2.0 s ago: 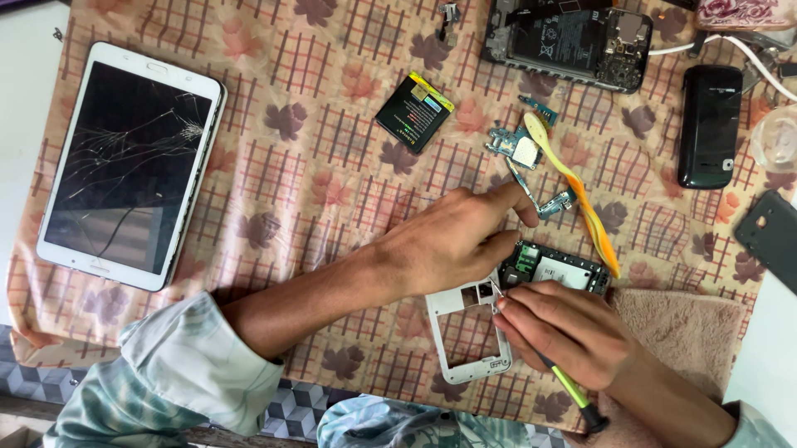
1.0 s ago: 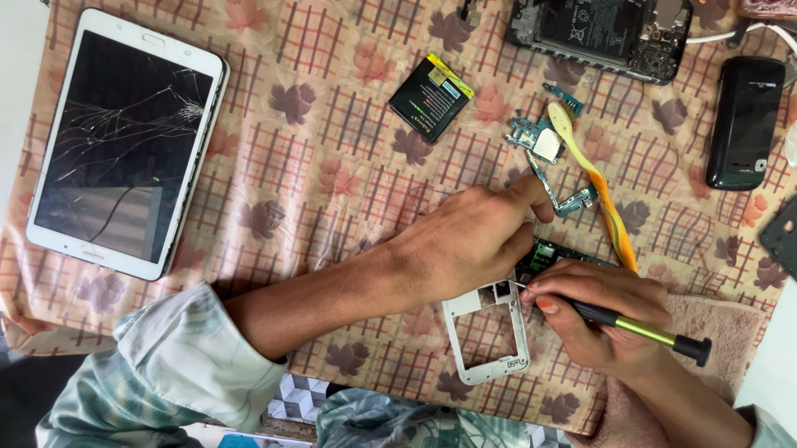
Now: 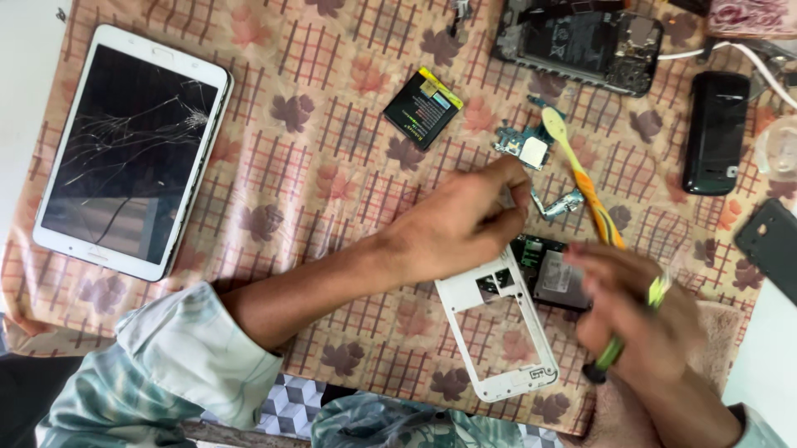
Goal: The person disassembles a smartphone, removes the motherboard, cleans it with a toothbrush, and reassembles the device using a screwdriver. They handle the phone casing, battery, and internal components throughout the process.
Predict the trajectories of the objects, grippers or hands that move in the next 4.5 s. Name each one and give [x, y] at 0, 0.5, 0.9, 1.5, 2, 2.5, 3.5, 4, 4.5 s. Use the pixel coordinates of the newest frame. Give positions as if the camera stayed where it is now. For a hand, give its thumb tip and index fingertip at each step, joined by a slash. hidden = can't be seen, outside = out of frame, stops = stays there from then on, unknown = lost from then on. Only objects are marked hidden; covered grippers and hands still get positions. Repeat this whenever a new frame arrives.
white phone frame: [496, 319] [675, 134] [625, 144] [617, 175] stops
green and black screwdriver: [641, 311] [789, 262] [701, 209] [759, 220] [719, 181] [593, 156] stops
opened phone body with white label: [558, 274] [558, 274] [559, 268] outside [579, 304] [528, 244] [521, 264] [510, 290] [518, 266]
yellow and orange toothbrush: [585, 184] [626, 191] [679, 137] stops
left hand: [509, 213]/[524, 202] [541, 173]/[511, 119] [513, 293]/[520, 222] [568, 401]/[541, 399] [510, 310]/[521, 256] [471, 284]/[505, 212] [476, 294]/[459, 231] [468, 314]/[477, 244] [484, 305]/[474, 223]
right hand: [563, 292]/[585, 268] [713, 199]/[748, 193] [633, 185]/[649, 178] [706, 169]/[718, 170] [690, 164]/[710, 140] [706, 152]/[722, 132] [725, 146]/[743, 124] [725, 146]/[743, 127] [684, 155]/[735, 129]

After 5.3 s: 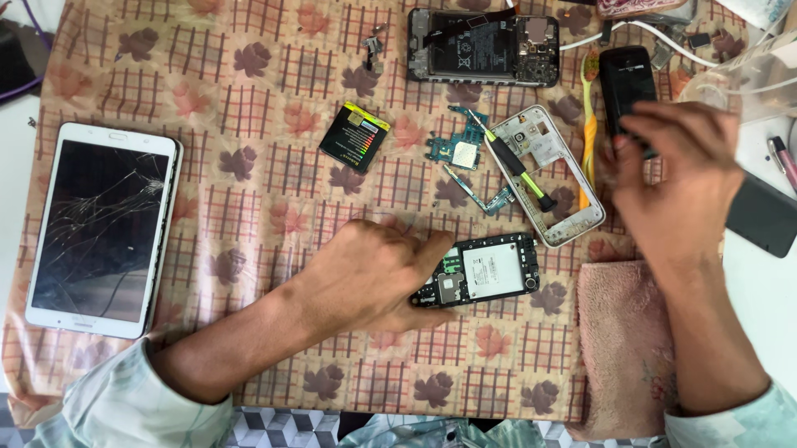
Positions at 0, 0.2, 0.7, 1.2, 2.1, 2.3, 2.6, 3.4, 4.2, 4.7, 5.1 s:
opened phone body with white label: [474, 271] [475, 271] [477, 277] [471, 282] [472, 285] [465, 253] [460, 239] [463, 243] [460, 242] [471, 280] [457, 274]
yellow and orange toothbrush: [589, 128] [589, 128] [587, 126] [638, 194] [466, 325] [495, 305] [480, 274] [497, 276] [491, 282] [537, 284] [537, 291]
left hand: [451, 323]/[420, 247] [442, 336]/[422, 245] [443, 311]/[434, 244] [416, 317]/[401, 253] [399, 304]/[410, 259] [394, 285]/[398, 235] [391, 269]/[396, 209] [389, 278]/[405, 220] [397, 279]/[405, 218] [397, 276]/[391, 234] [420, 289]/[422, 221]
right hand: [639, 142]/[634, 127] [684, 130]/[676, 112] [592, 147]/[604, 123] [669, 253]/[657, 204] [502, 363]/[477, 329] [535, 339]/[503, 308] [518, 299]/[484, 274] [535, 292]/[486, 267] [528, 297]/[503, 283] [560, 300]/[543, 280] [566, 316]/[537, 277]

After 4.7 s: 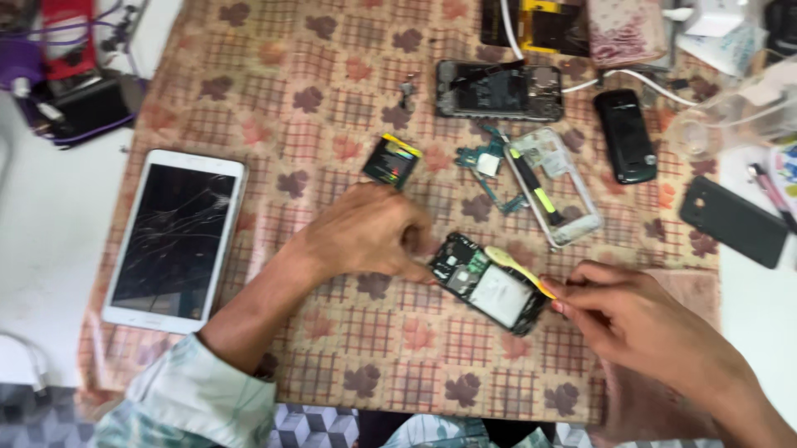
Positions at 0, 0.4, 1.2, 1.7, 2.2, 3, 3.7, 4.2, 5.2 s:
opened phone body with white label: [488, 284] [478, 279] [474, 270] [470, 272] [469, 272] [471, 271] [460, 297] [473, 308] [463, 316]
yellow and orange toothbrush: [545, 290] [547, 289] [488, 333] [529, 335] [551, 347] [614, 216] [611, 208] stops
left hand: [422, 280]/[416, 244] [442, 293]/[443, 233] [445, 311]/[412, 245] [444, 305]/[415, 242] [443, 305]/[413, 243] [435, 300]/[416, 237] [416, 324]/[384, 302] [431, 338]/[407, 281] [443, 230]/[439, 224]
right hand: [566, 309]/[550, 292] [573, 318]/[546, 283] [502, 364]/[490, 326] [534, 364]/[531, 329] [549, 368]/[552, 335] [625, 229]/[626, 207] [583, 246]/[579, 231] [543, 244]/[542, 233] [490, 231]/[475, 228]

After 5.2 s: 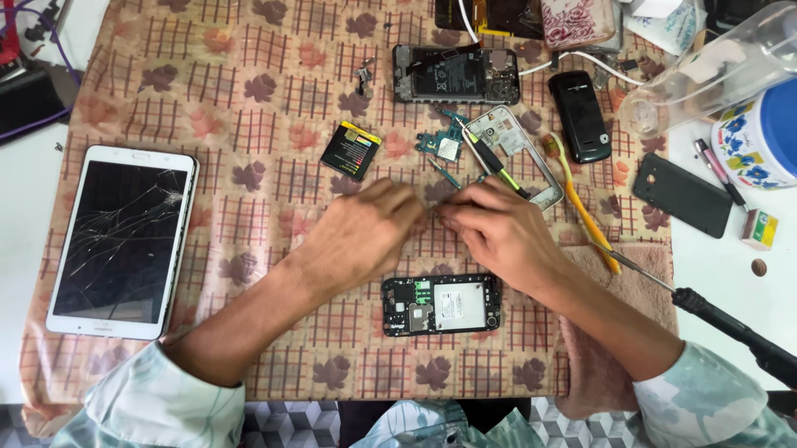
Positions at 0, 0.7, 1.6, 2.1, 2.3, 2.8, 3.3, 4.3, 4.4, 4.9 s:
black battery with yellow strip: [350, 151] [350, 151] [350, 151] [350, 151] [350, 151] [350, 151] [350, 151] [360, 141] [361, 140] [346, 131]
black soldering iron with white cord: [735, 330] [735, 330] [719, 303] [656, 236] [658, 227] [659, 219] [649, 222] [638, 241] [642, 240] [638, 249]
teal L-shaped motherboard: [442, 146] [442, 146] [450, 132] [448, 114] stops
left hand: [414, 221]/[410, 215] [394, 191]/[406, 181] [452, 203]/[449, 185] [468, 199]/[476, 183] [497, 235]/[499, 186] [464, 209]/[476, 185] [470, 214]/[459, 203] [391, 182]/[392, 169] [384, 162]/[379, 142] [352, 157]/[327, 94]
right hand: [461, 220]/[447, 217] [494, 198]/[481, 186] [701, 275]/[651, 255] [614, 213]/[611, 200] [609, 224]/[605, 199] [610, 217]/[603, 202] [596, 215]/[596, 204] [582, 223]/[586, 214] [584, 225]/[589, 213] [580, 230]/[588, 214]

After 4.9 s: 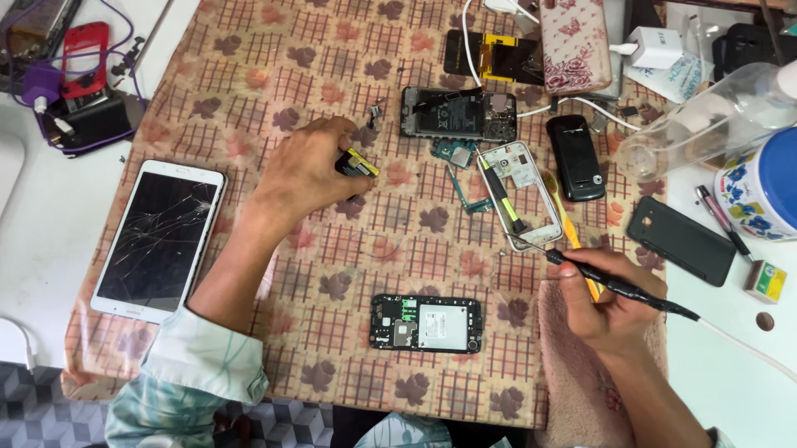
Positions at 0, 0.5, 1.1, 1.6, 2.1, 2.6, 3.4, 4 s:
opened phone body with white label: [426, 324] [426, 324] [426, 324] [426, 324] [426, 324] [426, 324] [430, 286] [429, 274]
black battery with yellow strip: [352, 165] [315, 138] stops
opened dark phone with black internal battery: [458, 115] [458, 115] [462, 119] [443, 180] [341, 256] [423, 384] [420, 356] [420, 356]
black soldering iron with white cord: [613, 283] [599, 288] [598, 293] [630, 299] [624, 293] [627, 285] [613, 253] [592, 297]
left hand: [363, 189]/[347, 137] [393, 146]/[400, 94] [420, 152]/[420, 59] [388, 211]/[404, 147] [306, 287]/[312, 237] [379, 415]/[383, 342] [384, 303]/[402, 262] [394, 298]/[383, 252]
right hand: [568, 265]/[576, 251] [555, 271]/[561, 256] [556, 271]/[561, 257] [582, 272]/[587, 263] [575, 270]/[580, 257] [581, 258]/[585, 249] [569, 254]/[559, 251] [533, 286]/[537, 282]

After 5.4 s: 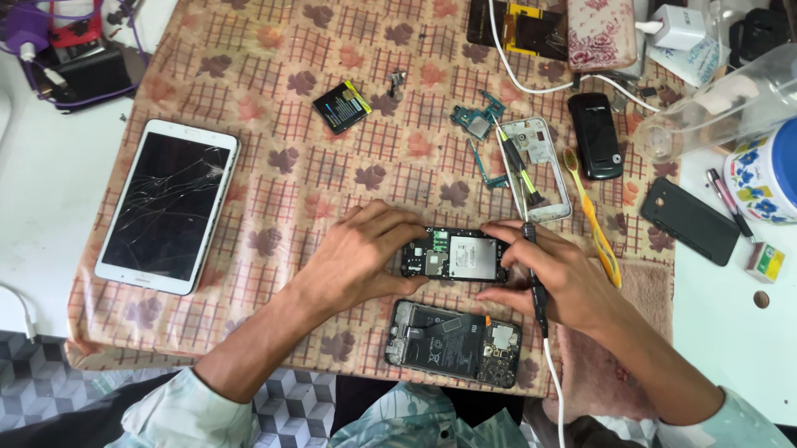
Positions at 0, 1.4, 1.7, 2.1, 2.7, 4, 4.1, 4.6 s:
opened phone body with white label: [455, 255] [453, 256] [452, 256] [451, 257] [453, 257] [457, 274] stops
black soldering iron with white cord: [536, 274] [599, 236] [665, 303] [609, 232] [566, 219] stops
teal L-shaped motherboard: [476, 122] [476, 122] [476, 122] [476, 122] [476, 122] [476, 122] [476, 122] [505, 124]
left hand: [415, 284]/[419, 235] [417, 286]/[415, 243] [415, 286]/[414, 243] [415, 289]/[413, 244] [416, 290]/[410, 245] [360, 158]/[341, 117] [374, 159]/[350, 117] [502, 160]/[485, 133]
right hand: [489, 296]/[507, 259] [564, 228]/[567, 201] [619, 265]/[641, 252] [572, 229]/[578, 194] [587, 213]/[567, 201] [481, 286]/[482, 242] [481, 297]/[484, 248] [534, 201]/[543, 185]

